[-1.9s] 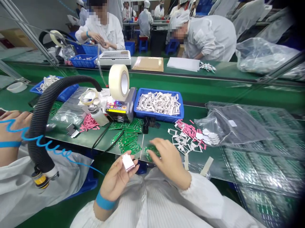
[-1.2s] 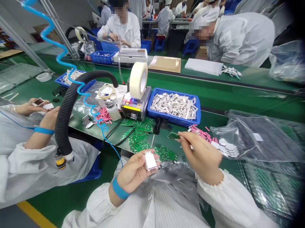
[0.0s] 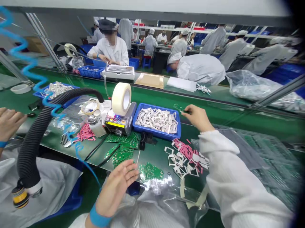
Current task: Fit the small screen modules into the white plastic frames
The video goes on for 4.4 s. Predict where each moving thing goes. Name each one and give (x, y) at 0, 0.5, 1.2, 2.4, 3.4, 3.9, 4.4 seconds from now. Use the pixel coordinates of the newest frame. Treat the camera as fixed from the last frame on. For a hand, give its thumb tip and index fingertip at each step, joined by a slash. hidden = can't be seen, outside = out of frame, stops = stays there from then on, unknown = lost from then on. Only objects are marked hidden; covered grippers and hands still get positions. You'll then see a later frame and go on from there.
green circuit board: (179, 108) (187, 115) (186, 127) stops
white plastic frame: hidden hidden (152, 194) (30, 200) (119, 205) (130, 210) (136, 215)
small dark screen module: hidden hidden hidden hidden (129, 185) (139, 189) (140, 189)
left hand: (125, 166)/(131, 160) (117, 169)/(121, 165) (145, 183)/(153, 187) (33, 201)/(26, 195) (113, 210)/(127, 196) (126, 214)/(139, 203) (132, 225)/(144, 207)
right hand: (182, 114)/(183, 113) (184, 122)/(188, 125) (151, 186)/(152, 189) (20, 204)/(25, 203) (130, 200)/(130, 196) (145, 183)/(144, 186) (144, 179)/(145, 183)

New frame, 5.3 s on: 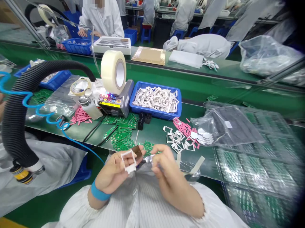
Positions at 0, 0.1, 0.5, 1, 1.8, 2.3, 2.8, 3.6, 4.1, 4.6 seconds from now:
white plastic frame: (129, 161) (126, 157) (129, 165) (116, 177) (125, 187) (121, 180) (120, 174) (129, 167) (132, 157) (131, 147)
small dark screen module: (137, 152) (134, 150) (137, 155) (134, 165) (137, 172) (135, 169) (135, 166) (129, 166) (132, 156) (131, 147)
left hand: (125, 161)/(137, 154) (122, 156)/(133, 150) (126, 164)/(136, 156) (111, 177)/(129, 171) (123, 186)/(136, 182) (115, 174)/(132, 174) (113, 169)/(135, 167) (126, 168)/(138, 159) (135, 163)/(127, 155) (134, 153)/(124, 148)
right hand: (158, 163)/(155, 168) (170, 157)/(170, 164) (162, 155)/(161, 152) (133, 180)/(134, 159) (158, 154)/(159, 162) (162, 159)/(163, 156) (140, 169)/(136, 156) (135, 170)/(134, 160) (135, 161)/(138, 156) (127, 156)/(134, 145)

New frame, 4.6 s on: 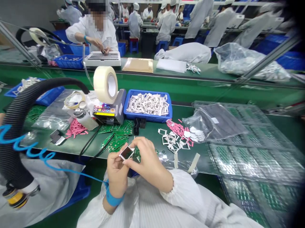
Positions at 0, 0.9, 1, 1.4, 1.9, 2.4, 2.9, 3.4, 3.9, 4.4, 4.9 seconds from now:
white plastic frame: (127, 153) (130, 167) (125, 171) (116, 179) (122, 163) (123, 182) (123, 180) (131, 181) (134, 183) (134, 174) (132, 171)
small dark screen module: (127, 153) (130, 167) (125, 170) (115, 179) (121, 163) (123, 181) (123, 179) hidden hidden hidden hidden
white backlight panel: hidden (163, 139) (142, 154) (126, 165) (129, 155) (136, 170) (149, 166) (135, 176) (134, 184) (135, 174) (132, 172)
left hand: (131, 159)/(121, 155) (124, 168)/(136, 158) (120, 169)/(132, 162) (108, 180)/(123, 170) (117, 165)/(127, 154) (119, 182)/(134, 176) (116, 177)/(135, 175) (127, 170)/(143, 169) (128, 177)/(144, 172) (129, 172)/(142, 162) (126, 169)/(137, 157)
right hand: (124, 162)/(130, 150) (169, 139)/(167, 139) (151, 158)/(145, 161) (127, 160)/(122, 156) (146, 154)/(143, 158) (154, 162)/(149, 153) (156, 168)/(142, 158) (137, 178)/(135, 179) (158, 157)/(151, 150) (178, 117)/(180, 121) (135, 159)/(137, 162)

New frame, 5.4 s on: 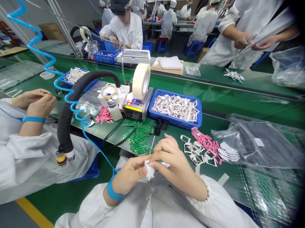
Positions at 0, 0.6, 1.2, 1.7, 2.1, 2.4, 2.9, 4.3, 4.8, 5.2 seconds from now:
white plastic frame: (150, 169) (147, 163) (77, 158) (79, 157) (128, 148) (142, 151) (141, 149) (149, 166) hidden hidden
small dark screen module: hidden hidden (77, 157) (79, 157) (128, 148) (142, 151) (142, 149) hidden hidden hidden
white backlight panel: (150, 170) (146, 163) hidden hidden hidden hidden hidden (149, 166) hidden hidden
pink connector strip: (157, 160) (151, 159) hidden hidden hidden hidden hidden (151, 174) hidden hidden
green circuit board: hidden hidden hidden hidden hidden hidden hidden (160, 150) (142, 159) (144, 156)
left hand: (148, 167)/(158, 163) (142, 165)/(148, 151) (80, 159)/(76, 155) (79, 159)/(75, 154) (127, 149)/(127, 143) (140, 152)/(142, 143) (140, 149)/(142, 143) (144, 163)/(151, 154) (138, 159)/(146, 151) (142, 164)/(149, 154)
right hand: (149, 158)/(150, 162) (146, 169)/(146, 157) (138, 117)/(137, 119) (138, 112)/(136, 113) (135, 159)/(138, 164) (147, 149)/(148, 154) (147, 145)/(148, 143) (172, 158)/(166, 156) (159, 176)/(149, 172) (162, 172)/(153, 170)

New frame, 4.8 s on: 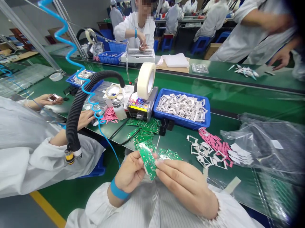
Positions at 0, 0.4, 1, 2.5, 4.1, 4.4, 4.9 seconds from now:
green circuit board: (148, 160) (150, 157) (166, 149) (241, 103) hidden hidden hidden
white plastic frame: hidden hidden hidden (178, 159) (74, 162) (100, 175) (150, 196)
left hand: (144, 160)/(152, 151) (148, 165)/(155, 155) (161, 155)/(160, 140) (160, 157)/(170, 161) (79, 159)/(79, 156) (94, 169)/(107, 166) (146, 202)/(160, 191)
right hand: (166, 178)/(155, 173) (168, 174)/(160, 172) (160, 163)/(161, 160) (182, 161)/(180, 163) (70, 163)/(71, 164) (106, 172)/(103, 172) (167, 167)/(165, 172)

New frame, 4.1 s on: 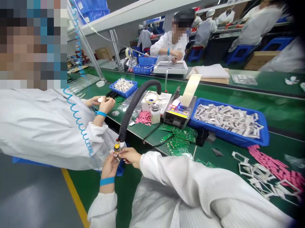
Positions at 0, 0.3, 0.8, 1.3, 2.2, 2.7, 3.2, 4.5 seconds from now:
white plastic frame: (114, 154) (146, 169) (217, 195) (229, 194) (202, 164) (192, 162) (188, 163) (202, 173)
small dark screen module: hidden hidden (225, 181) (228, 178) (208, 160) (198, 161) (194, 161) (208, 171)
small pile of green circuit boards: (221, 166) (221, 166) (221, 166) (221, 166) (221, 166) (221, 166) (217, 167) (218, 157)
left hand: (118, 153)/(118, 150) (142, 162)/(150, 163) (218, 198)/(226, 196) (233, 210)/(239, 191) (200, 160)/(207, 161) (189, 158)/(195, 159) (185, 157)/(191, 159) (199, 167)/(206, 169)
right hand: (115, 153)/(115, 154) (157, 166)/(155, 165) (230, 174)/(230, 178) (231, 171)/(233, 178) (244, 187)/(249, 198) (220, 180)/(221, 187) (215, 171)/(215, 168) (215, 164)/(213, 157)

